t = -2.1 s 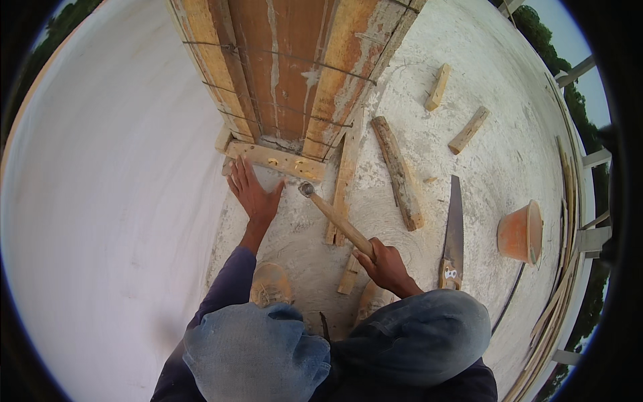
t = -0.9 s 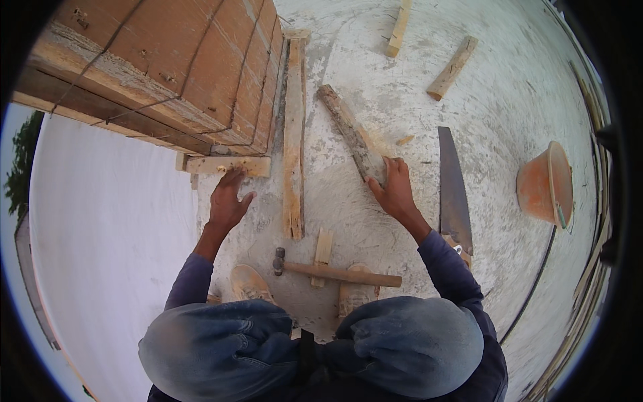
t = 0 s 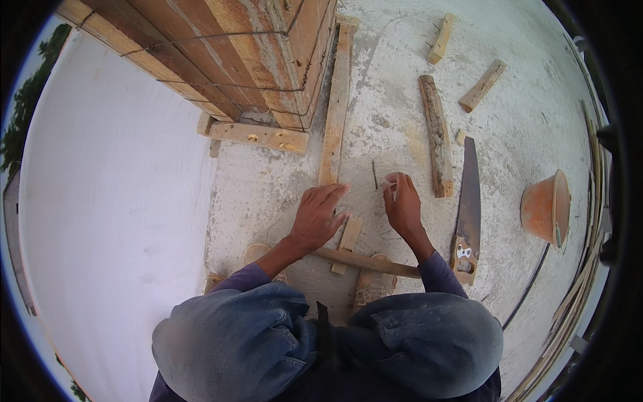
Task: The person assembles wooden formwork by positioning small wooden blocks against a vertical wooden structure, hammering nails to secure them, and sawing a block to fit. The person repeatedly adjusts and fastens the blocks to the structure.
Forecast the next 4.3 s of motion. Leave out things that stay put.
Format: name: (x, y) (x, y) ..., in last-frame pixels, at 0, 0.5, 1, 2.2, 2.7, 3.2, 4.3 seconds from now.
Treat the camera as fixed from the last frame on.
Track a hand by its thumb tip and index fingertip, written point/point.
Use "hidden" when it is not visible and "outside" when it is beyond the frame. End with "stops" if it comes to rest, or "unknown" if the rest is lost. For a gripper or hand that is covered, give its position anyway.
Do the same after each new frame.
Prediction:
hammer with wooden handle: (357, 260) (357, 260) (357, 260) (337, 185) (326, 154) (318, 145) (396, 180)
metal nail: (375, 175) (368, 175) (337, 192) (275, 135) (277, 139) (281, 136) hidden
left hand: (345, 214)/(346, 188) (329, 205)/(328, 184) (332, 194)/(337, 184) (274, 137)/(272, 133) (275, 139)/(274, 135) (277, 139)/(276, 135) (264, 152)/(252, 134)
right hand: (391, 186)/(392, 181) (377, 187)/(381, 189) (358, 207)/(363, 197) (352, 235)/(358, 205) (340, 199)/(348, 180) (338, 195)/(346, 174) (401, 220)/(412, 203)

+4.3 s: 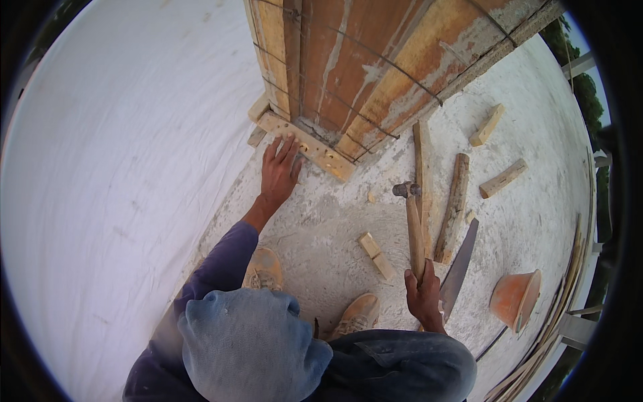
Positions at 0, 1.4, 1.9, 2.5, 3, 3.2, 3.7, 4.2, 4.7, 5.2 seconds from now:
hammer with wooden handle: (415, 236) (529, 247) (548, 246) (504, 235) (546, 244) (362, 190) (363, 187) (359, 191) (387, 179) (488, 204)
right hand: (405, 271)/(418, 260) (438, 229)/(433, 214) (470, 229)/(458, 212) (429, 232)/(425, 216) (467, 229)/(454, 204) (365, 215)/(381, 217) (365, 216)/(380, 213) (367, 209)/(382, 210) (387, 212)/(394, 210) (405, 212)/(410, 208)

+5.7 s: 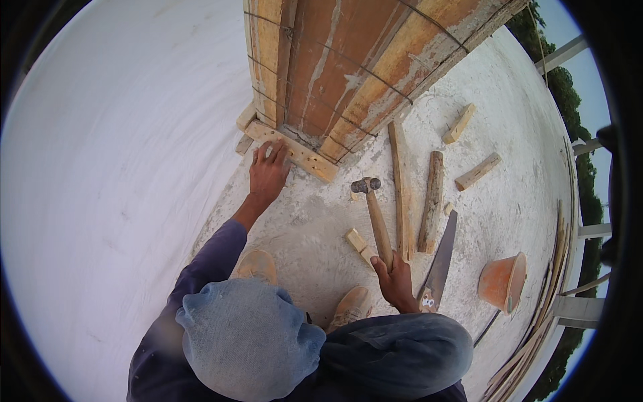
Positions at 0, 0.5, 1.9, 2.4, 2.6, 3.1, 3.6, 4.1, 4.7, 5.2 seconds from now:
hammer with wooden handle: (380, 229) (347, 283) stops
long wooden plank: (401, 184) (401, 184) (396, 162) (364, 151) (364, 155) (370, 160) (358, 154) (361, 148) stops
left hand: (290, 166)/(287, 145) (285, 163)/(295, 142) (279, 163)/(290, 140) (309, 221)/(302, 199) (324, 238)/(320, 210) (339, 253)/(333, 217) (321, 236)/(320, 208) (318, 226)/(317, 200) (327, 226)/(319, 203) (328, 228)/(324, 202)
right hand: (371, 259)/(380, 264) (345, 311)/(353, 310) (368, 228)/(386, 218) (318, 209)/(341, 194) (324, 205)/(346, 188) (338, 200)/(361, 182) (338, 188)/(350, 174) (333, 189)/(345, 175) (337, 190)/(349, 175) (334, 191)/(351, 175)

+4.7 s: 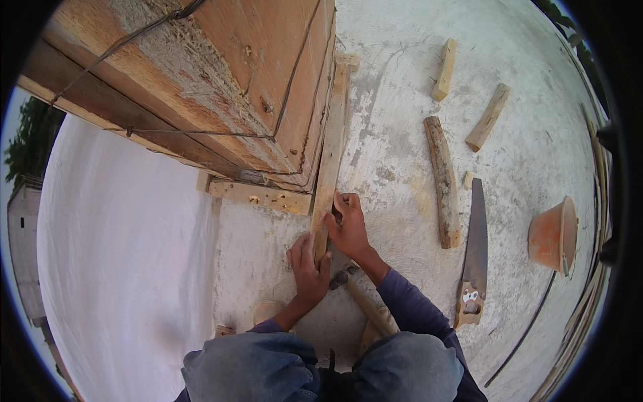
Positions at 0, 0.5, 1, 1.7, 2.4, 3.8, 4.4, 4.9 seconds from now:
long wooden plank: (331, 158) (332, 161) (361, 176) (355, 194) (352, 188) (331, 159) stops
left hand: (328, 255)/(312, 234) (331, 256)/(315, 233) (362, 274)/(341, 231) (344, 261)/(337, 236) (344, 263)/(333, 239) (323, 258)/(301, 230) stops
right hand: (326, 213)/(335, 191) (323, 216)/(337, 190) (352, 213)/(363, 189) (376, 212)/(367, 193) (359, 225)/(360, 206) (321, 217)/(332, 193) stops

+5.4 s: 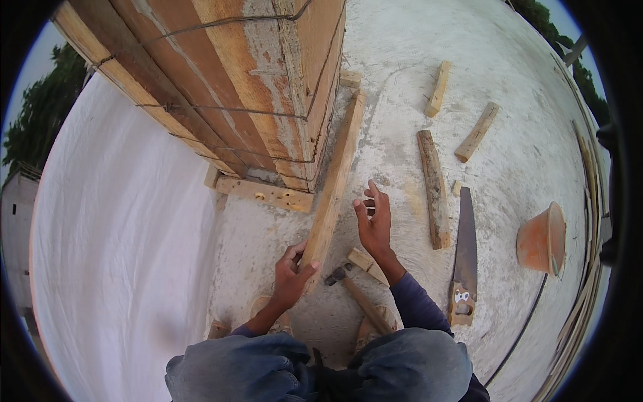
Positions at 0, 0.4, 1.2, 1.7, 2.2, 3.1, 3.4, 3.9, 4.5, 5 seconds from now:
long wooden plank: (337, 181) (354, 207) (334, 164) (331, 168) (340, 182) (397, 242) (398, 230) (324, 189) (331, 165) (329, 166)
left hand: (316, 263)/(309, 243) (311, 272)/(341, 271) (330, 245)/(310, 226) (322, 249)/(306, 227) (311, 268)/(300, 242) (314, 296)/(324, 267) (316, 301)/(318, 273) (305, 274)/(294, 254) (323, 246)/(308, 226) (319, 246)/(304, 223)
right hand: (355, 204)/(370, 182) (348, 203)/(356, 190) (328, 193)/(345, 174) (324, 193)/(340, 174) (360, 194)/(364, 164) (440, 235)/(438, 207) (428, 226)/(429, 195) (402, 255)/(411, 229) (401, 266)/(408, 242) (364, 328)/(373, 305)

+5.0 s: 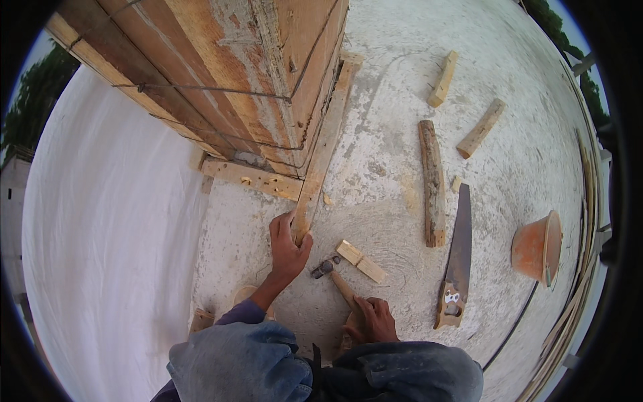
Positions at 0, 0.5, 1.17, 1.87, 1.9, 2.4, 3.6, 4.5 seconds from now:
hammer with wooden handle: (348, 292) (398, 240) (369, 150) (385, 191) (385, 193) (384, 197) (379, 196) (385, 215)
long wooden plank: (323, 151) (327, 143) (328, 144) (333, 158) (334, 158) (328, 179) (323, 152) (355, 227)
left hand: (307, 236)/(293, 210) (308, 235)/(299, 212) (314, 236)/(303, 209) (325, 246)/(311, 209) (325, 246)/(312, 209) (326, 242)/(312, 208) (313, 239)/(300, 211) (298, 327)/(298, 298)
right hand: (350, 323)/(360, 300) (396, 265)/(391, 260) (359, 164)/(377, 145) (378, 215)/(379, 208) (378, 217)/(379, 211) (372, 228)/(378, 220) (366, 233)/(382, 218) (457, 147)/(466, 158)

